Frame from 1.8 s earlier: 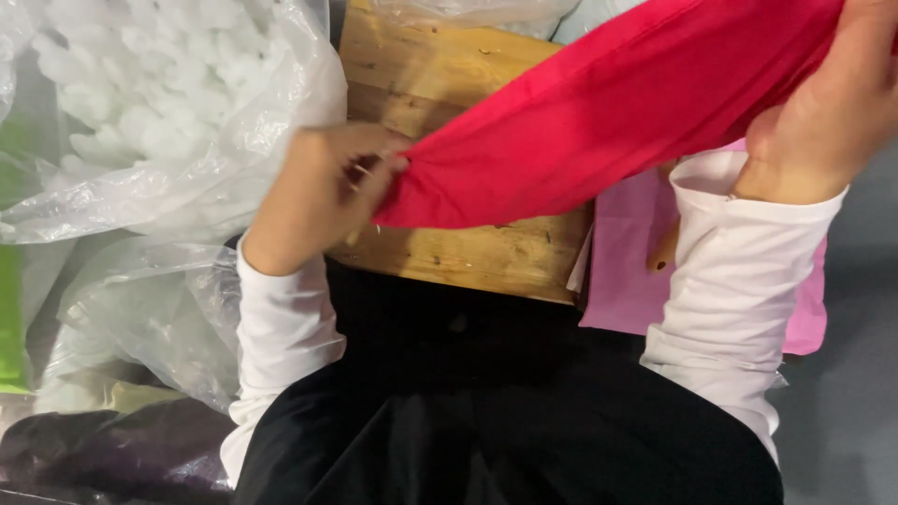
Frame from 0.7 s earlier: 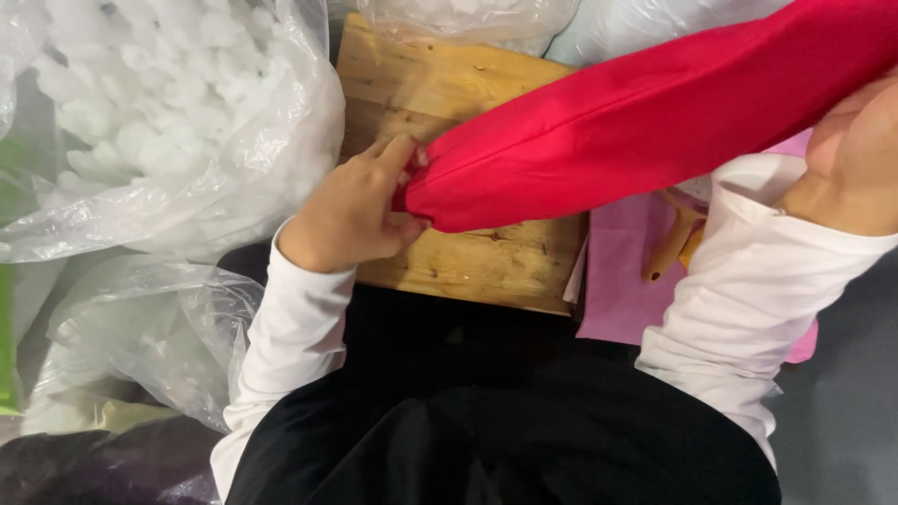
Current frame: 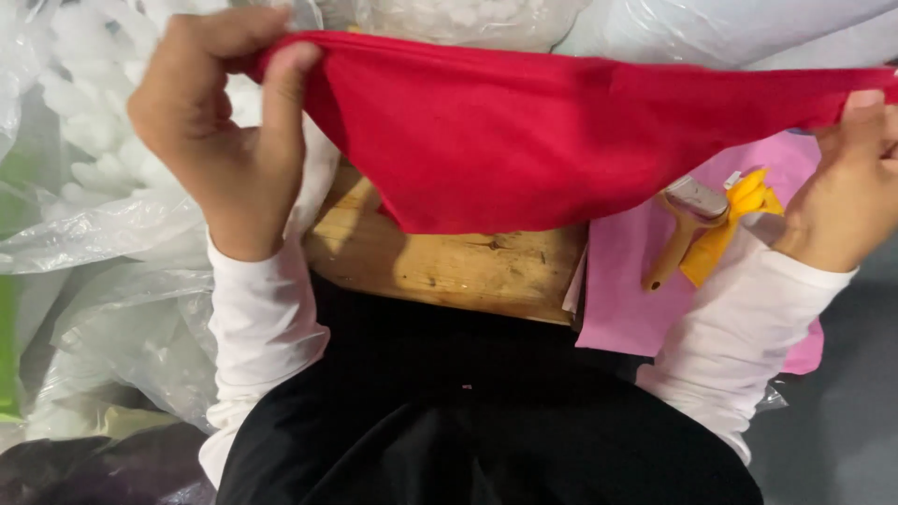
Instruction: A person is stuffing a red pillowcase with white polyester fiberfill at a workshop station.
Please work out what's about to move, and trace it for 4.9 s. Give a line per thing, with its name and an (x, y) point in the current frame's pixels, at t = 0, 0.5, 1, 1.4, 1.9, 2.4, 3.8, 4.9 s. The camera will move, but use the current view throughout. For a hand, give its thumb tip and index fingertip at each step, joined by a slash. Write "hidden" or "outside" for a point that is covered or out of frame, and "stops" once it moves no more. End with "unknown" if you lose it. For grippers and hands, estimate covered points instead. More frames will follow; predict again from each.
red pillowcase: (526, 129) (548, 143) (538, 178) (507, 179) (494, 171) (549, 201) (497, 201) (561, 214)
left hand: (300, 27)/(282, 27) (315, 61)/(319, 65) (399, 122)/(392, 91) (513, 191)/(506, 129) (485, 181)/(478, 144) (553, 150)/(551, 135) (566, 191)/(556, 128) (302, 81)/(293, 95)
right hand: (877, 92)/(848, 128) (829, 173)/(855, 134) (750, 172)/(757, 170) (593, 209)/(600, 201) (565, 185)/(563, 183) (739, 209)/(737, 207) (675, 192)/(688, 178) (865, 221)/(852, 217)

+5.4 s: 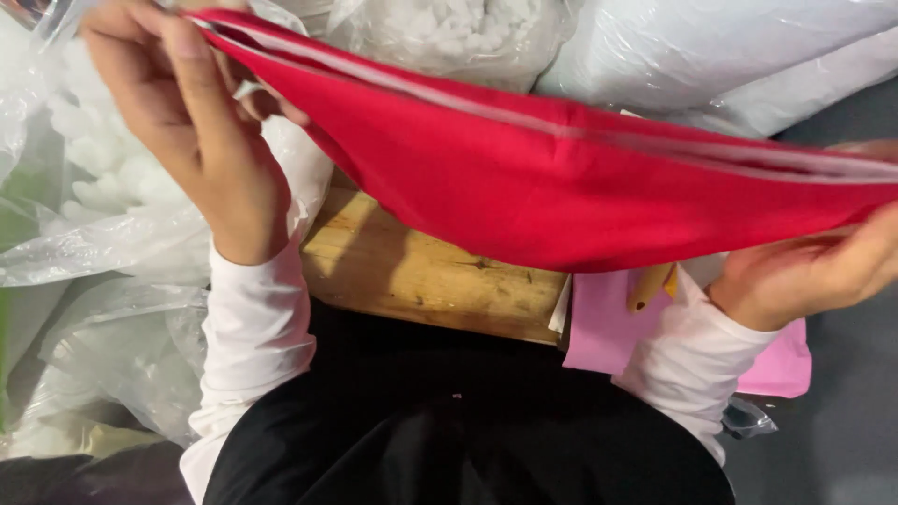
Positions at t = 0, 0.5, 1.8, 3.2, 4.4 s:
red pillowcase: (540, 175) (464, 169) (490, 203) (454, 190) (503, 208)
left hand: (177, 27)/(189, 43) (394, 120)/(340, 98) (351, 115)/(369, 85) (323, 152)/(275, 64) (406, 164)/(417, 120)
right hand: outside/(856, 185) (518, 203)/(529, 187) (614, 225)/(627, 191) (608, 225)/(612, 202) (611, 204)/(610, 197)

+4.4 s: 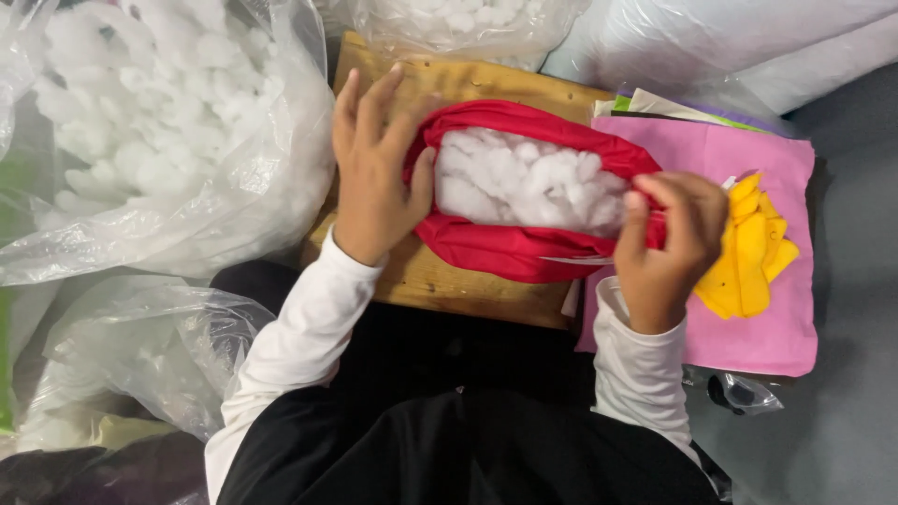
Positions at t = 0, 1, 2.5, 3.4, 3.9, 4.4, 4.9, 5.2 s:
red pillowcase: (530, 192) (501, 194) (505, 202) (507, 211) stops
left hand: (426, 145)/(439, 98) (481, 216)/(495, 184) (416, 169)/(406, 126) (491, 249)/(500, 224) (502, 212)/(510, 211) (442, 190)/(446, 190) (440, 235)/(452, 164) (446, 213)/(455, 156)
right hand: (644, 187)/(641, 180) (504, 202)/(510, 165) (489, 231)/(490, 200) (534, 190)/(538, 153) (543, 236)/(551, 212) (513, 243)/(513, 220) (460, 249)/(483, 186) (488, 250)/(493, 201)

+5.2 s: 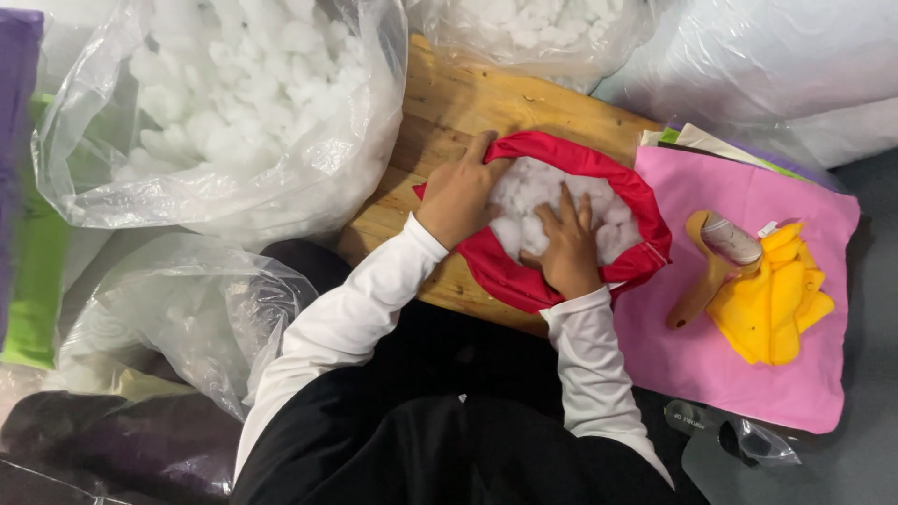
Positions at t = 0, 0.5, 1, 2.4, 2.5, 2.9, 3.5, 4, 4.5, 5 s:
handful of white fiberfill: hidden hidden hidden (319, 104) (290, 87) (315, 106) (557, 158) (539, 179) (542, 188) (553, 193)
left hand: (494, 214)/(511, 160) (465, 255)/(493, 224) (219, 354)/(202, 338) (365, 178)/(288, 60) (333, 137)/(244, 44) (315, 118)/(295, 88) (554, 165)/(548, 151) (553, 200)/(551, 163) (541, 200)/(545, 164) (555, 209)/(555, 171)
right hand: (525, 258)/(537, 210) (516, 258)/(529, 219) (257, 383)/(239, 374) (339, 137)/(310, 110) (316, 136)/(289, 113) (313, 165)/(307, 157) (634, 193)/(647, 188) (586, 227)/(621, 181) (568, 231)/(564, 212) (580, 238)/(585, 219)

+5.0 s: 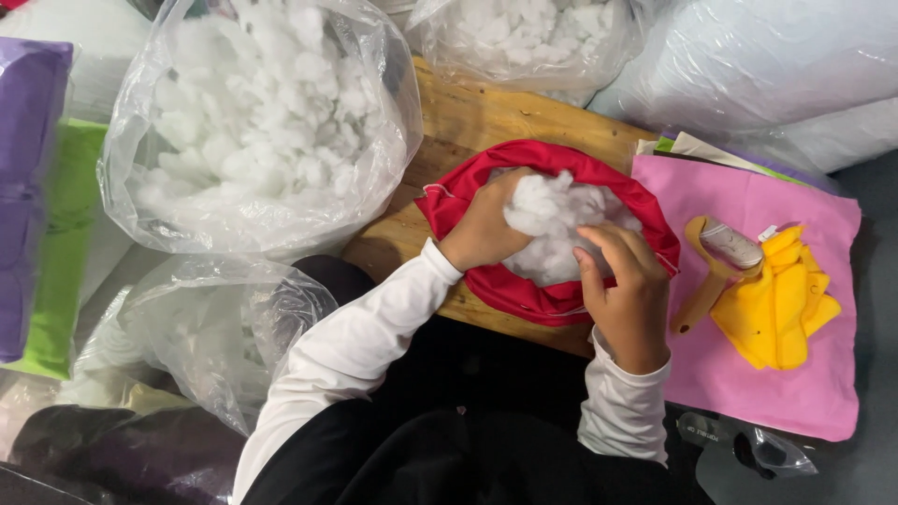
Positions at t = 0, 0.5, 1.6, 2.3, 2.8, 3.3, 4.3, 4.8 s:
handful of white fiberfill: (547, 206) (544, 195) (534, 186) (524, 175) (511, 173) (522, 176) (506, 178) (554, 210)
left hand: (550, 222)/(549, 185) (564, 198)/(565, 171) (555, 195)/(556, 167) (550, 184)/(523, 158) (533, 181)/(518, 163) (547, 176)/(531, 154) (544, 175)/(539, 146) (556, 232)/(557, 178)
right hand: (575, 249)/(578, 230) (556, 220)/(563, 203) (543, 230)/(554, 213) (647, 219)/(640, 192) (596, 200)/(605, 199) (579, 225)/(592, 200) (576, 213)/(579, 187) (542, 254)/(567, 207)

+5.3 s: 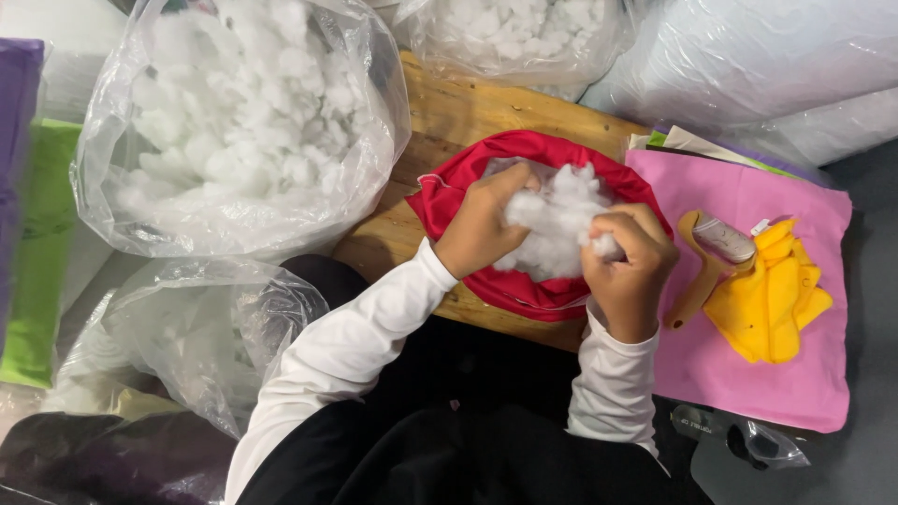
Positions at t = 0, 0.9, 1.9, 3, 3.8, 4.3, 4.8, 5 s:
handful of white fiberfill: (558, 213) (535, 192) (575, 200) hidden hidden hidden hidden hidden
left hand: (539, 216)/(537, 194) (522, 176)/(534, 161) (571, 221)/(585, 177) (519, 213)/(528, 179) (527, 251)/(563, 191) (520, 239)/(556, 181) (517, 219)/(528, 180) (547, 235)/(553, 173)
right hand: (593, 228)/(590, 241) (550, 236)/(557, 216) (591, 209)/(603, 195) (592, 234)/(591, 209) (567, 245)/(557, 210) (592, 227)/(602, 205) (592, 243)/(585, 222) (588, 244)/(612, 207)

